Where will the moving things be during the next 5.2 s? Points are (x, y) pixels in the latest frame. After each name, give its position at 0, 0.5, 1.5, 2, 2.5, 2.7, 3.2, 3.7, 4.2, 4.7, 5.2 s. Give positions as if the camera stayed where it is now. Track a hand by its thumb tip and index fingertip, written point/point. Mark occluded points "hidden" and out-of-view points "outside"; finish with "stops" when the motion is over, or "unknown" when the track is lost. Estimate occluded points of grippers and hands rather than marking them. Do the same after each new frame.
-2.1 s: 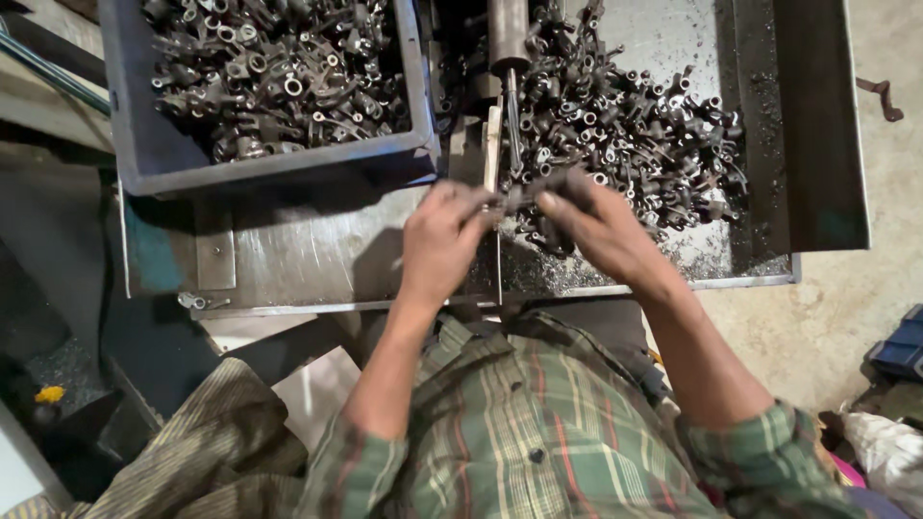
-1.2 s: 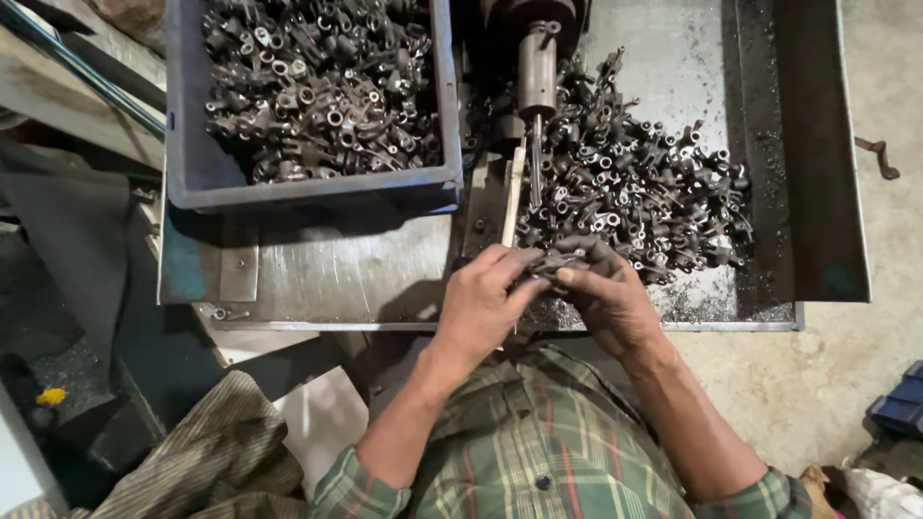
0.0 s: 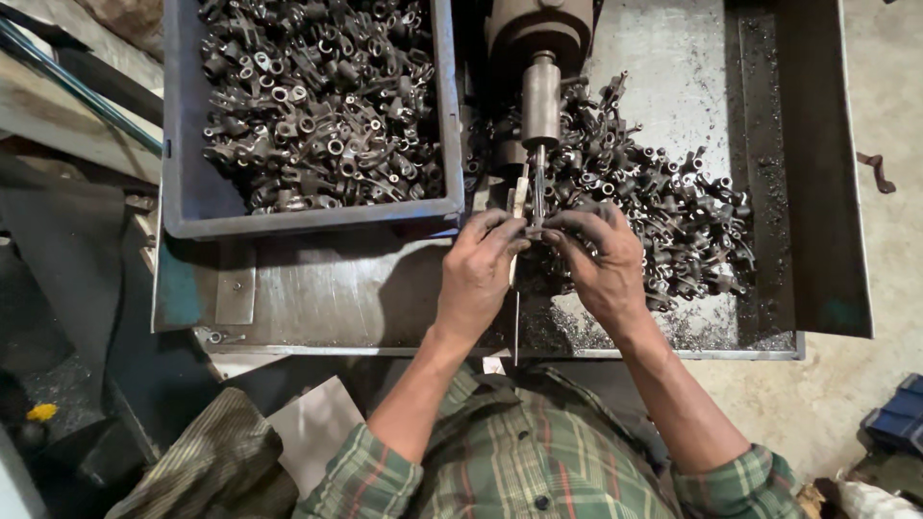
dark metal rocker arm: (535, 234) (536, 228) (362, 188) hidden hidden hidden hidden hidden hidden hidden hidden
dark metal rocker arm: hidden hidden hidden (642, 249) (535, 248) (534, 244) (536, 232) (535, 224) (489, 228) hidden hidden
left hand: (512, 243)/(518, 219) (518, 236)/(521, 215) (381, 199)/(382, 187) (503, 236)/(480, 192) (528, 271)/(503, 224) (519, 254)/(502, 223) (521, 239)/(507, 209) (524, 232)/(520, 212) (489, 248)/(486, 232) (523, 260)/(507, 212) (521, 252)/(517, 241)
right hand: (551, 237)/(554, 221) (557, 229)/(555, 214) (623, 250)/(628, 223) (635, 248)/(642, 234) (564, 247)/(562, 227) (560, 246)/(558, 225) (556, 215)/(537, 234) (560, 198)/(531, 215) (556, 284)/(542, 289) (616, 277)/(625, 274) (567, 223)/(553, 231)

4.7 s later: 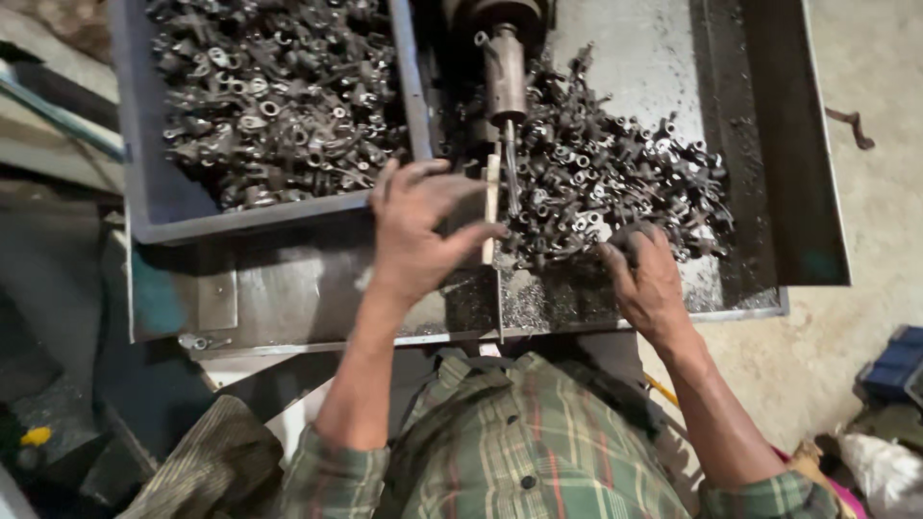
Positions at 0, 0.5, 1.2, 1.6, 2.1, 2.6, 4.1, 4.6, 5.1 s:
dark metal rocker arm: hidden (519, 217) (512, 201) (513, 191) (510, 204) hidden hidden hidden hidden
dark metal rocker arm: hidden hidden hidden hidden hidden hidden (509, 192) (503, 192) (465, 206)
left hand: (504, 237)/(483, 190) (503, 231)/(497, 220) (493, 211)/(497, 206) (495, 200)/(499, 194) (503, 214)/(498, 207) (436, 180)/(439, 162) (489, 202)/(494, 192) (496, 196)/(493, 187) (457, 220)/(453, 205)
right hand: (600, 248)/(609, 245) (546, 197)/(533, 208) (528, 159)/(524, 218) (525, 142)/(504, 180) (525, 158)/(511, 213) (538, 262)/(536, 230) (520, 142)/(501, 187) (516, 137)/(483, 179) (563, 249)/(564, 250)

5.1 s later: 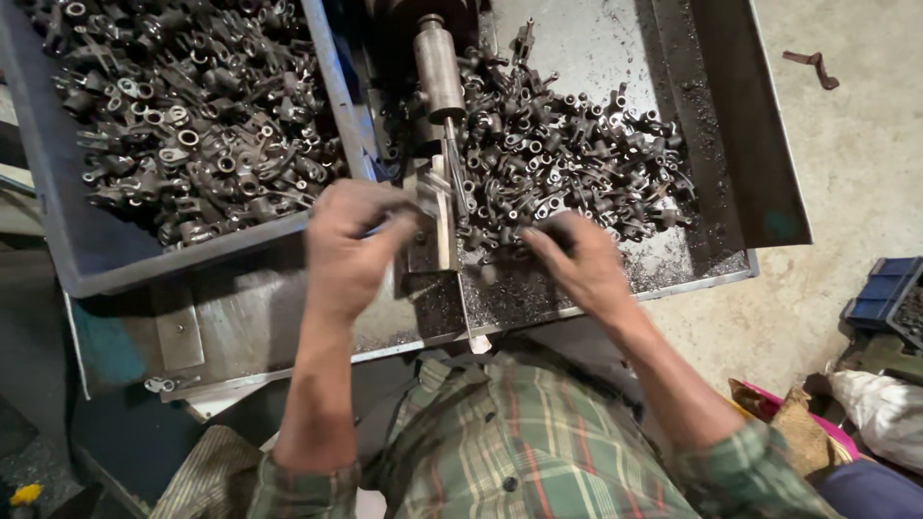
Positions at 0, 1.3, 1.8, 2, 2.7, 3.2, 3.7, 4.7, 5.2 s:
dark metal rocker arm: hidden (474, 219) (469, 196) (467, 192) (455, 196) (261, 156) hidden hidden hidden
left hand: (412, 222)/(407, 206) (461, 230)/(438, 189) (454, 208)/(438, 176) (453, 205)/(447, 182) (451, 208)/(445, 192) (269, 193)/(304, 165) (463, 226)/(437, 184) (462, 227)/(442, 178) (462, 222)/(430, 161)
right hand: (530, 235)/(532, 234) (495, 211)/(491, 199) (488, 180)/(483, 193) (484, 159)/(470, 189) (476, 170)/(460, 199) (547, 236)/(555, 214) (531, 218)/(500, 192) (492, 200)/(489, 191) (485, 184)/(490, 216)

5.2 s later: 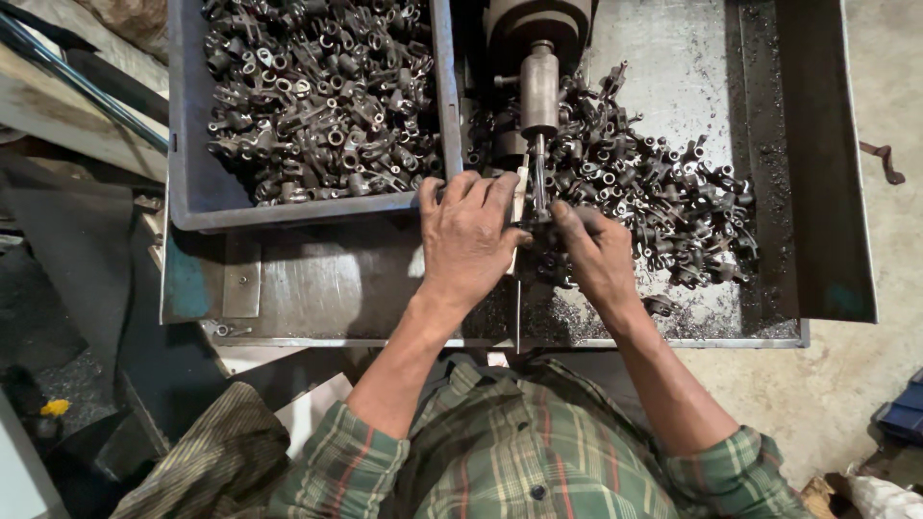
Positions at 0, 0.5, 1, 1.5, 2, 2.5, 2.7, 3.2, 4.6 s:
dark metal rocker arm: (539, 222) (537, 212) (535, 214) (527, 246) hidden hidden hidden hidden hidden
dark metal rocker arm: hidden hidden hidden hidden hidden (541, 251) (539, 239) (540, 225) (365, 139)
left hand: (528, 238)/(513, 176) (524, 226)/(522, 188) (529, 222)/(527, 202) (518, 246)/(514, 231) (449, 181)/(446, 156) (532, 270)/(518, 201) (527, 256)/(516, 207) (525, 235)/(516, 196) (375, 166)/(396, 155)
right hand: (559, 207)/(553, 239) (552, 173)/(521, 207) (552, 168)/(515, 189) (548, 206)/(520, 245) (643, 316)/(641, 292) (570, 242)/(563, 232) (569, 228)/(567, 222) (564, 218)/(557, 224) (604, 281)/(629, 275)

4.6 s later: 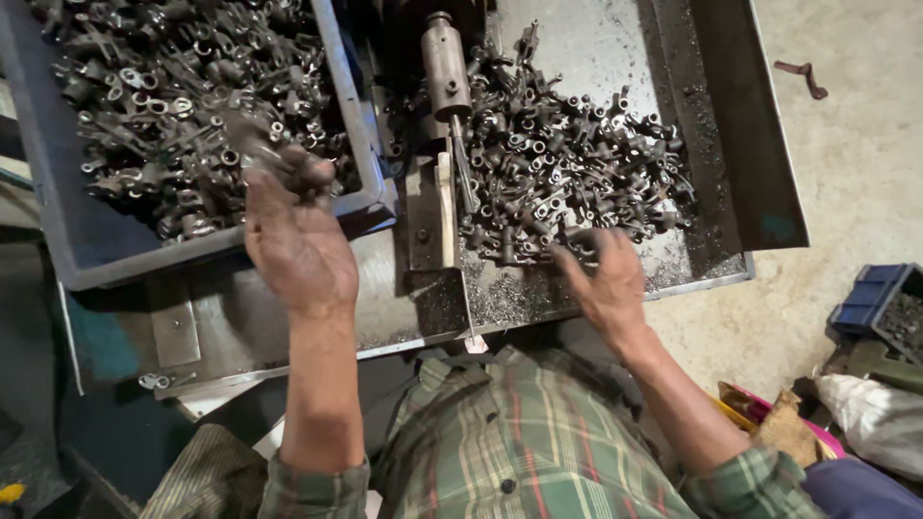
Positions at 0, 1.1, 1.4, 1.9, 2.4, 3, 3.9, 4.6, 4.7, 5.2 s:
dark metal rocker arm: hidden (473, 193) (464, 187) (460, 183) (456, 222) hidden hidden hidden hidden hidden
dark metal rocker arm: hidden hidden hidden hidden hidden (566, 247) (471, 215) (468, 197) (467, 194) (467, 187)
left hand: (278, 175)/(302, 159) (452, 209)/(451, 193) (449, 202)/(451, 190) (447, 197)/(446, 181) (434, 237)/(428, 223) (478, 257)/(434, 170) (464, 230)/(445, 181) (454, 212)/(434, 167) (452, 209)/(438, 169) (457, 212)/(449, 186)
right hand: (554, 247)/(578, 237) (495, 166)/(479, 193) (465, 155)/(463, 202) (465, 132)/(435, 166) (505, 233)/(490, 254) (583, 257)/(576, 242) (499, 216)/(486, 202) (487, 191)/(482, 169) (490, 188)/(488, 165) (491, 183)/(490, 155)

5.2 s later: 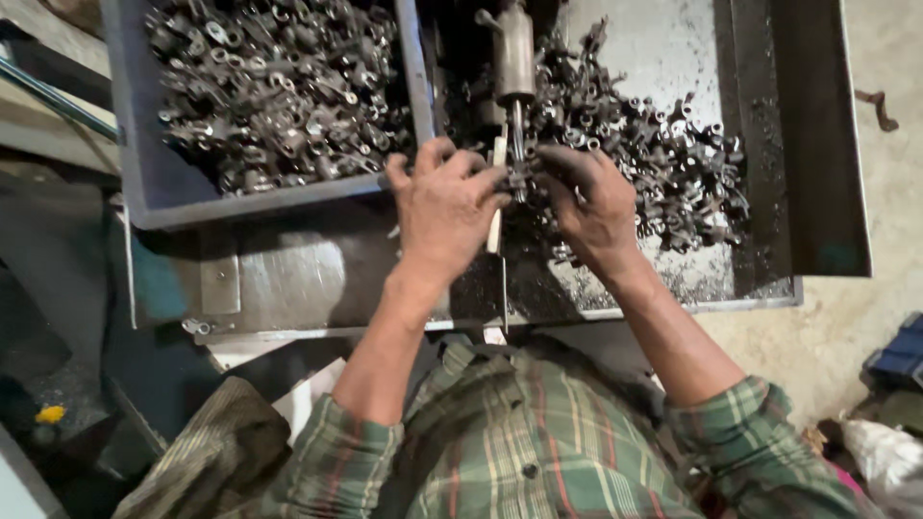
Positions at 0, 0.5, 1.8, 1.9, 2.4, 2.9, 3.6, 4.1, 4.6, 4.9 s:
dark metal rocker arm: (519, 177) (520, 196) hidden hidden hidden hidden hidden hidden hidden hidden
dark metal rocker arm: hidden hidden (526, 212) (523, 210) (523, 208) (528, 215) (531, 202) (528, 186) (527, 178) (533, 225)
left hand: (506, 202)/(502, 175) (509, 207)/(506, 194) (513, 226)/(497, 170) (512, 224)/(498, 173) (509, 219)/(508, 170) (507, 218)/(501, 188) (500, 213)/(505, 186) (496, 200)/(508, 175) (517, 201)/(510, 172) (513, 236)/(508, 227)
right hand: (544, 176)/(548, 148) (547, 192)/(544, 158) (557, 193)/(553, 201) (551, 191)/(555, 206) (534, 207)/(537, 194) (530, 222)/(545, 207) (537, 209)/(544, 193) (525, 181)/(532, 171) (544, 175)/(541, 170) (556, 214)/(546, 215)

